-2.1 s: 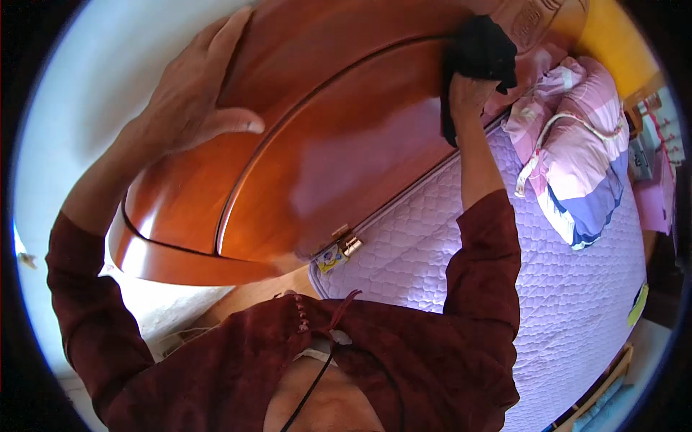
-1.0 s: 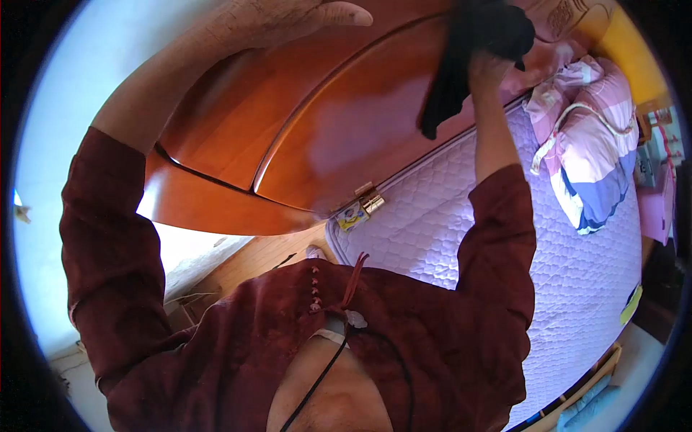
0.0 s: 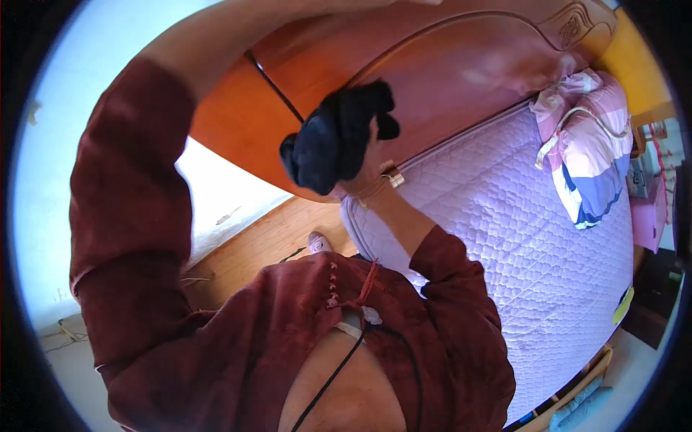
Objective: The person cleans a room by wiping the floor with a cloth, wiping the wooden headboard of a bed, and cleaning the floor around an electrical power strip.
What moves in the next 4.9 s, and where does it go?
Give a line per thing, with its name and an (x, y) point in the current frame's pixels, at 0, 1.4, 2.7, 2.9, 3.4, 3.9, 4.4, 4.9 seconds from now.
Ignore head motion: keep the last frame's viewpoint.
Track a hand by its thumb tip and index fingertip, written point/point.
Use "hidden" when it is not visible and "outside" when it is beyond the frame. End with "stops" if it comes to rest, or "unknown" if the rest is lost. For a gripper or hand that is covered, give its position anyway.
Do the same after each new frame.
black cloth: (333, 135) (331, 186) (344, 167) (345, 135) (345, 139) (330, 149) (280, 195) (265, 214)
left hand: (420, 13)/outside (309, 214)/(318, 173) (316, 181)/(324, 157) (324, 143)/(340, 124) (325, 134)/(345, 122) (307, 153)/(322, 132) (265, 204)/(276, 182) (241, 228)/(247, 203)
right hand: (327, 149)/(328, 113) (312, 215)/(321, 174) (408, 93)/(410, 89) (401, 56)/(409, 52) (388, 61)/(393, 55) (379, 67)/(391, 70) (317, 127)/(329, 129) (308, 170)/(314, 162)

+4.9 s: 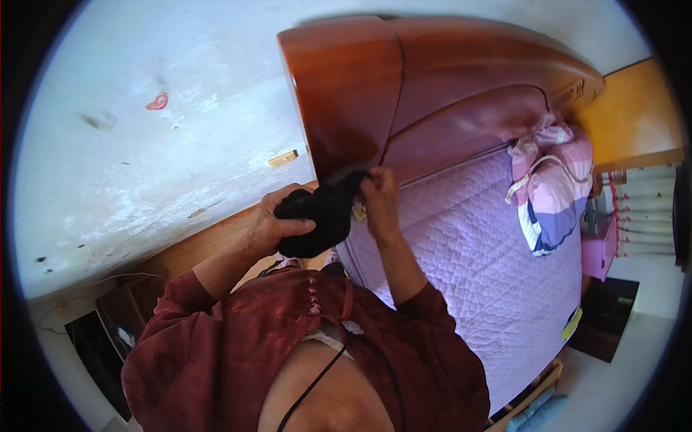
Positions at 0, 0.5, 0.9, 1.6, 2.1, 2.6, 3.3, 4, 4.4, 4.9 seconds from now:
black cloth: (322, 214) (369, 37) (314, 63) (284, 141) (310, 19) (336, 163) (302, 246) (256, 293) (286, 285) (274, 292)
left hand: (311, 225)/(317, 199) (367, 90)/(350, 6) (311, 100)/(288, 73) (303, 147)/(301, 140) (350, 89)/(333, 58) (374, 178)/(377, 169) (289, 248)/(294, 235) (254, 302)/(247, 287) (291, 310)/(277, 292) (278, 330)/(264, 315)
right hand: (366, 176)/(369, 170) (428, 35)/(436, 8) (422, 19)/(425, 12) (429, 22)/(423, 17) (423, 25)/(425, 13) (438, 22)/(430, 15) (441, 23)/(433, 14) (356, 231)/(362, 206) (303, 259)/(278, 270) (272, 288)/(269, 291)

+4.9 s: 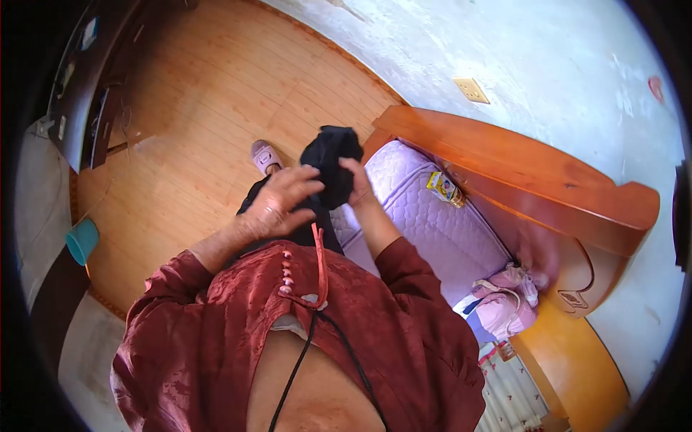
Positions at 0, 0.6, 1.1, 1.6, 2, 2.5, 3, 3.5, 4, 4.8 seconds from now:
black cloth: (333, 162) (521, 133) (457, 116) (424, 109) (408, 109) (388, 108) (375, 100) (306, 76) (282, 87) (206, 105)
left hand: (308, 214)/(318, 185) (222, 206)/(219, 193) (229, 209)/(226, 201) (241, 218)/(240, 217) (248, 226)/(249, 227) (271, 169)/(269, 169) (283, 154)/(284, 152) (282, 152)/(283, 151) (282, 155)/(283, 153) (267, 144)/(266, 140)
right hand: (341, 158)/(327, 153) (501, 153)/(499, 126) (436, 134)/(442, 117) (402, 129)/(407, 116) (390, 126)/(394, 113) (377, 119)/(380, 108) (379, 100)/(386, 96) (298, 86)/(302, 76) (292, 88)/(294, 83) (210, 112)/(210, 103)

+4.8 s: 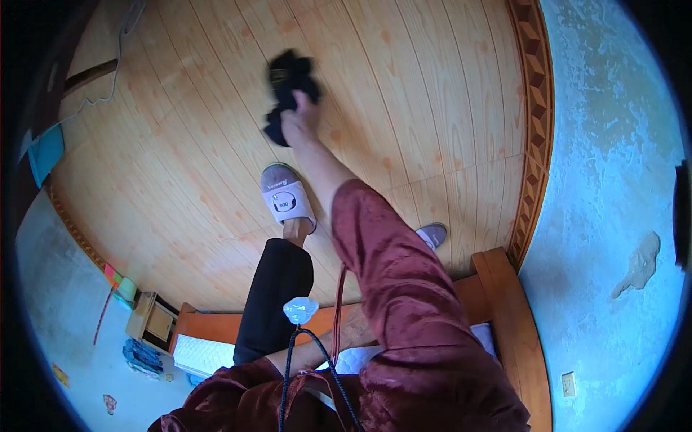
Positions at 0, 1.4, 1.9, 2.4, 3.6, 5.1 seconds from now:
black cloth: (290, 92) (230, 66) (471, 37) (486, 51) (158, 78) (149, 79)
left hand: (392, 321)/(390, 302) (358, 295)/(361, 265) (247, 166)/(252, 154) (209, 87)/(179, 79) (223, 78)/(176, 87) (170, 119)/(145, 135)
right hand: (292, 115)/(301, 91) (251, 50)/(256, 35) (497, 48)/(498, 45) (489, 52)/(513, 66) (163, 69)/(154, 59) (155, 77)/(150, 68)

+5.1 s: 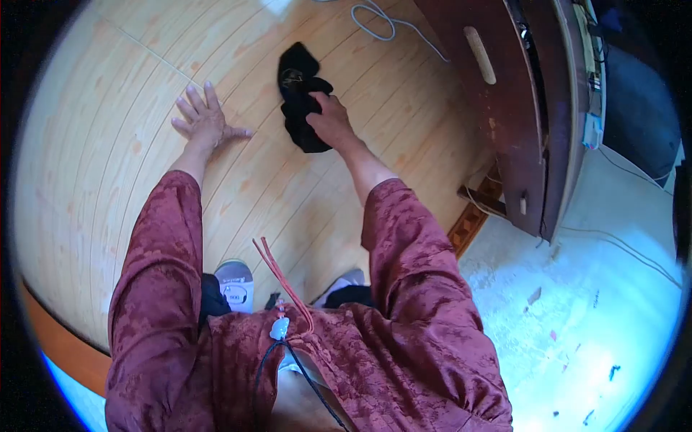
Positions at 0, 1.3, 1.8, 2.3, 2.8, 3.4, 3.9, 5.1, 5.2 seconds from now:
black cloth: (303, 97) hidden (410, 27) (360, 14) (458, 150) (335, 46) (348, 153) (328, 142) (328, 142)
white power strip with cord: (387, 24) (387, 24) (387, 24) (387, 24) (387, 24) (387, 24) (387, 24) (340, 31) (375, 49)
right hand: (312, 118)/(316, 93) (459, 138)/(469, 141) (419, 34)/(427, 27) (379, 33)/(379, 17) (459, 157)/(464, 163) (315, 81)/(319, 68) (385, 169)/(382, 159) (425, 90)/(428, 84) (421, 94)/(424, 91)

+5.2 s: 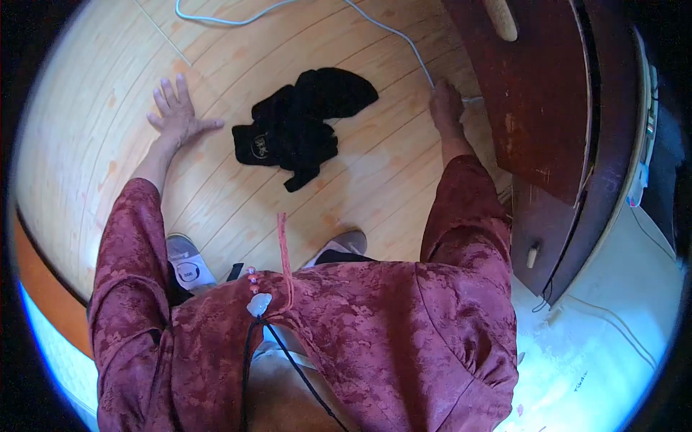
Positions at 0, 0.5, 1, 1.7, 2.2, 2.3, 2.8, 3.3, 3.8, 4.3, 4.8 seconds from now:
black cloth: (301, 122) (301, 122) (301, 122) (321, 228) (491, 202) (482, 204) (451, 115) outside (419, 31) (462, 88) (492, 142)
white power strip with cord: (389, 29) (477, 141) (414, 119) stops
right hand: (435, 89)/(440, 86) (314, 100)/(319, 102) (258, 165)/(269, 126) (339, 213)/(325, 195) (494, 206)/(504, 207) (488, 202)/(496, 204) (468, 135)/(480, 133) (382, 13)/outside (461, 105)/(466, 91) (488, 177)/(495, 170) (495, 169)/(503, 153)

